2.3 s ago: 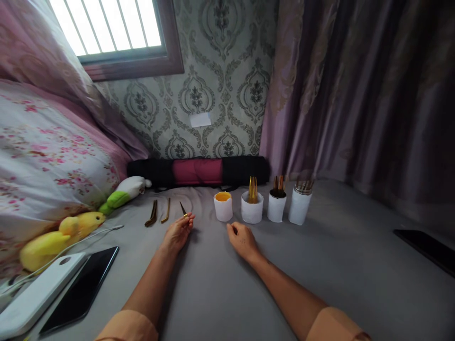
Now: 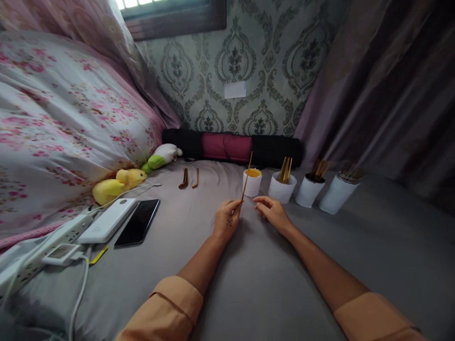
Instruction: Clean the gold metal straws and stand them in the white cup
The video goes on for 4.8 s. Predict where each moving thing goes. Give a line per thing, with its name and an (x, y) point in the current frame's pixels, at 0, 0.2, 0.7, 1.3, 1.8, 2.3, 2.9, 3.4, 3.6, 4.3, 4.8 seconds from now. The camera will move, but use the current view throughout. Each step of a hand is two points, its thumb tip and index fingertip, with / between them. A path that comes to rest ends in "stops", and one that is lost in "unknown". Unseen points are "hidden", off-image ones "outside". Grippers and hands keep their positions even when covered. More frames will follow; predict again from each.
gold metal straw: (246, 182) (250, 183) (257, 195) (259, 197) (264, 195) (264, 196) (267, 195) (267, 196) (266, 197) stops
left hand: (242, 206)/(247, 201) (242, 207)/(248, 202) (243, 210)/(249, 204) (242, 211)/(248, 207) (241, 210)/(245, 206) (240, 205)/(243, 204) (248, 206)/(251, 210) (250, 214)/(254, 213) stops
right hand: (258, 204)/(252, 201) (257, 203)/(252, 199) (258, 201)/(254, 195) (258, 200)/(253, 197) (258, 200)/(253, 199) (262, 198)/(258, 198) (263, 198)/(259, 199) (263, 199)/(259, 200) (264, 198)/(259, 201) (277, 188)/(269, 190) (290, 184)/(280, 184)

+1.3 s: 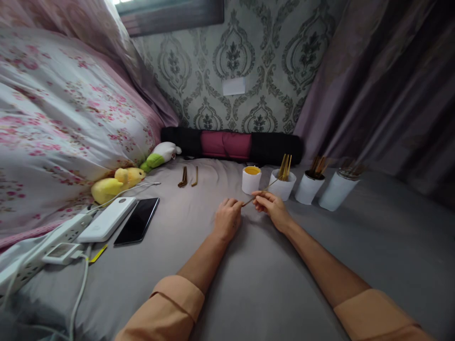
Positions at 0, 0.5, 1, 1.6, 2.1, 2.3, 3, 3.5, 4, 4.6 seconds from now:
right hand: (258, 198)/(252, 194) (257, 197)/(253, 196) (262, 195)/(258, 195) (263, 196)/(258, 197) (263, 196)/(258, 198) (263, 195)/(258, 198) (276, 185)/(268, 187) (289, 181)/(280, 181) (291, 178)/(285, 181) (291, 184)/(290, 188)

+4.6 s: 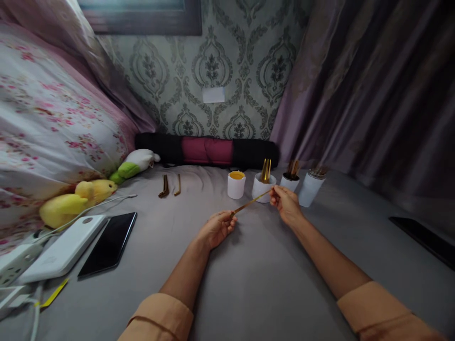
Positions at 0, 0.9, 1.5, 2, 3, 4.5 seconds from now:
gold metal straw: (252, 201) (267, 191) (286, 175) (288, 167) (262, 170) (263, 171)
right hand: (273, 186)/(273, 189) (290, 176)/(290, 179) (313, 163)/(312, 166) (311, 148)/(307, 151) (261, 153)/(260, 157) (264, 158)/(262, 157)

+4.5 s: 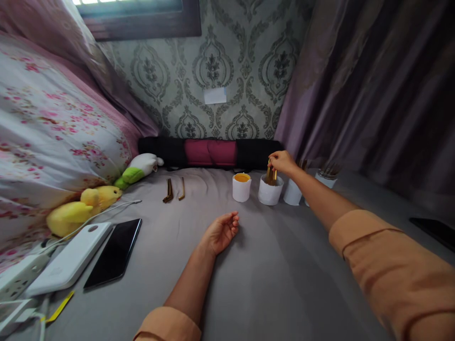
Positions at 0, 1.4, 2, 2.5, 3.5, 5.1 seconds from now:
right hand: (270, 159)/(268, 158) (285, 154)/(281, 156) (292, 157)/(289, 166) (294, 164)/(291, 174) (259, 199)/(257, 208) (261, 203)/(259, 213)

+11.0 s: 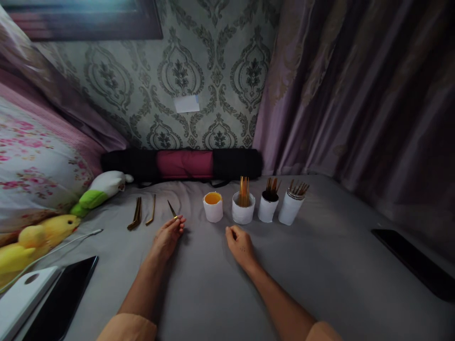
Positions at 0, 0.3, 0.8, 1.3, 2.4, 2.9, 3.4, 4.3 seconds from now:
gold metal straw: (173, 211) (181, 214) (187, 216) (195, 211) (223, 227) (225, 228) (229, 227) (230, 228)
left hand: (182, 222)/(182, 217) (191, 227)/(192, 222) (197, 233)/(199, 226) (201, 239)/(204, 230) (208, 249)/(216, 238) (210, 249)/(219, 240) (211, 249)/(219, 241) (211, 243)/(216, 239)
right hand: (228, 228)/(228, 239) (228, 229)/(229, 240) (227, 229)/(227, 239) (226, 233)/(222, 236) (225, 235)/(221, 229) (224, 235)/(221, 229) (225, 231)/(222, 231) (229, 228)/(227, 228)

